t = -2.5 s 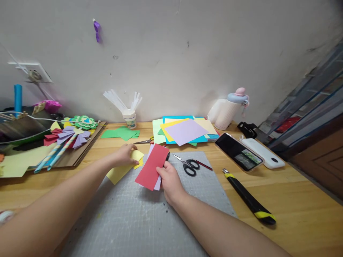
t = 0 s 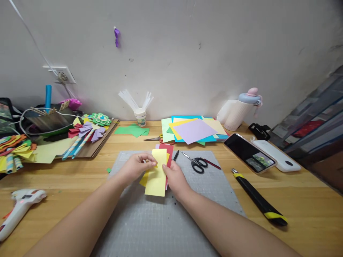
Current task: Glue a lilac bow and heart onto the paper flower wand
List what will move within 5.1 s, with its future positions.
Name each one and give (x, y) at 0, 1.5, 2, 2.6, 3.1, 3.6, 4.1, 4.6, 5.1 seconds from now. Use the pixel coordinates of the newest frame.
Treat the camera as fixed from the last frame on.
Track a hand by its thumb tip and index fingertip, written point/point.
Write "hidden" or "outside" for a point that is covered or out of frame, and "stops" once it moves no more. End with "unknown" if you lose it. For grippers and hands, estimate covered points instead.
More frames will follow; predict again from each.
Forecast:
lilac paper sheet: (195, 131) (195, 131) (195, 131) (195, 131) (204, 124) (196, 123) (197, 123) (204, 121) (195, 122)
yellow paper sheet: (176, 128) (176, 128) (176, 128) (176, 128) (177, 125) (178, 122) (177, 121) stops
large blue paper sheet: (206, 138) (206, 138) (206, 138) (195, 129) (186, 122) (184, 131) (186, 130) (187, 118) (187, 128)
pale green paper sheet: (167, 131) (167, 131) (167, 131) (167, 131) (167, 131) (167, 131) (167, 131) (167, 131) (166, 119)
right hand: (161, 164)/(160, 159) (141, 201)/(140, 201) (153, 183)/(149, 182) (190, 140)/(188, 132) (195, 124)/(193, 125) (189, 131)/(189, 125) (192, 136)/(190, 126) (196, 126)/(193, 125) (190, 131)/(187, 127)

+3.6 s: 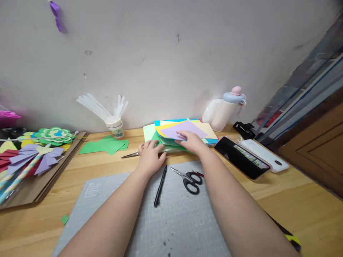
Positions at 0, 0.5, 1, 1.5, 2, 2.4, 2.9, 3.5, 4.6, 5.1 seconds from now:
lilac paper sheet: (183, 130) (184, 129) (191, 127) (182, 129) (182, 128) (183, 127) (191, 127) (192, 127) hidden (181, 129)
yellow paper sheet: (162, 130) (161, 128) (161, 127) (161, 126) (163, 123) (164, 119) hidden hidden hidden (157, 129)
large blue paper sheet: (170, 141) (172, 138) (172, 124) (173, 137) (194, 129) (181, 135) (182, 130) (183, 129) (201, 121) (168, 139)
pale green paper sheet: (150, 132) (150, 132) (150, 132) (149, 127) (177, 110) (160, 126) (161, 116) (162, 114) (182, 106) (146, 132)
red, orange and lilac paper scraps: hidden hidden hidden hidden (171, 133) (171, 130) (170, 127) (171, 125) (177, 133) (177, 133)
left hand: (164, 152)/(166, 148) (167, 148)/(167, 137) (166, 149)/(166, 135) (160, 140)/(161, 136) (155, 145)/(160, 145) (163, 146)/(166, 135) (153, 146)/(157, 146) (157, 144)/(158, 147) (158, 132)/(156, 130) (148, 131)/(154, 130)
right hand: (176, 140)/(176, 132) (180, 146)/(176, 134) (184, 133)/(180, 131) (178, 141)/(174, 135) (190, 128)/(188, 124) (178, 136)/(177, 130) (181, 133)/(180, 134) (182, 132)/(182, 133) (200, 126)/(196, 125) (180, 143)/(173, 138)

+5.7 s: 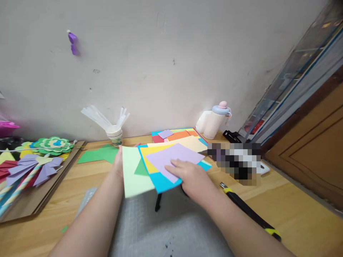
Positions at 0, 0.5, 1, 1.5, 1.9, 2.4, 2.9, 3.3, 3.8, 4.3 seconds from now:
lilac paper sheet: (174, 160) outside outside outside outside stops
yellow paper sheet: (148, 157) outside outside outside (122, 214) stops
large blue paper sheet: (163, 181) outside outside outside outside stops
long cream paper sheet: (188, 144) (172, 178) (174, 181) (175, 182) (199, 149) (138, 253) (139, 244) stops
pale green paper sheet: (134, 175) outside outside outside outside stops
green paper triangle: (141, 168) outside outside outside outside hidden hidden hidden hidden hidden
left hand: (125, 143)/(143, 145) (129, 202)/(132, 191) (125, 218)/(124, 201) (119, 222)/(122, 205) (121, 221)/(124, 194) (123, 247)/(126, 247) outside outside outside outside
right hand: (185, 177)/(166, 168) outside outside (192, 176)/(190, 166) (237, 161)/(237, 162) (182, 209)/(175, 197) (187, 190)/(185, 184) (180, 153)/(180, 147) (168, 147)/(171, 137) (174, 140)/(168, 132)

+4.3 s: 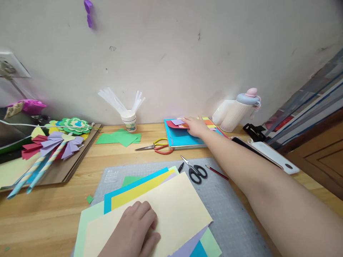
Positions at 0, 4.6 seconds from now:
long cream paper sheet: (152, 218) (163, 231)
right hand: (188, 129)/(181, 120) (206, 207)/(203, 203)

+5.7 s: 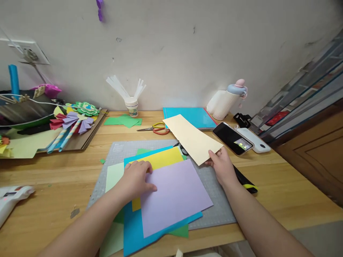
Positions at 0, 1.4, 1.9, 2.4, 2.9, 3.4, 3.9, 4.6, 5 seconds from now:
lilac paper sheet: (173, 196) hidden (167, 177) (168, 179) (167, 180) (167, 179) (166, 168) (159, 162) (160, 161)
yellow paper sheet: (162, 158) (162, 158) (162, 158) (162, 158) (162, 158) (135, 194) (132, 174) (128, 149) (155, 137)
left hand: (157, 187)/(151, 175) (148, 176)/(142, 161) (137, 160)/(136, 159) (145, 168)/(137, 159) (145, 169)/(139, 159) (145, 169)/(139, 159) (142, 158)/(134, 147) (137, 154)/(138, 159) (137, 152)/(140, 158)
right hand: (209, 150)/(212, 145) outside (177, 152)/(174, 151) (177, 153)/(175, 150) (176, 152)/(174, 148) (177, 152)/(176, 140) (179, 149)/(178, 146) (177, 149)/(174, 150) (177, 149)/(176, 150)

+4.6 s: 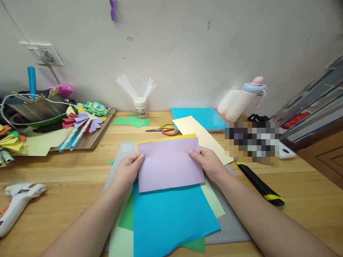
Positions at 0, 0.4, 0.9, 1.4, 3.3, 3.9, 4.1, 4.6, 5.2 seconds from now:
lilac paper sheet: (170, 164) (171, 164) (171, 162) (141, 132) (160, 129) stops
yellow paper sheet: (138, 149) (166, 138) hidden hidden hidden hidden hidden hidden hidden
large blue paper sheet: (171, 212) (171, 212) (171, 212) (171, 212) hidden (136, 144) stops
small blue paper strip: hidden hidden hidden hidden (176, 189) (175, 190) (179, 186) (183, 164) (172, 218)
small cream paper strip: hidden hidden hidden hidden (151, 202) (158, 198) (161, 197) (167, 194) (163, 193)
left hand: (147, 155)/(148, 160) (147, 154)/(150, 159) (148, 154)/(151, 159) (122, 142)/(124, 146) unknown
right hand: (189, 152)/(186, 152) (190, 151)/(187, 152) (192, 149)/(189, 152) (196, 145)/(192, 148) (189, 155)/(187, 150) (183, 182)/(178, 163) (188, 165)/(188, 164) (193, 154)/(193, 151) (178, 190)/(176, 190)

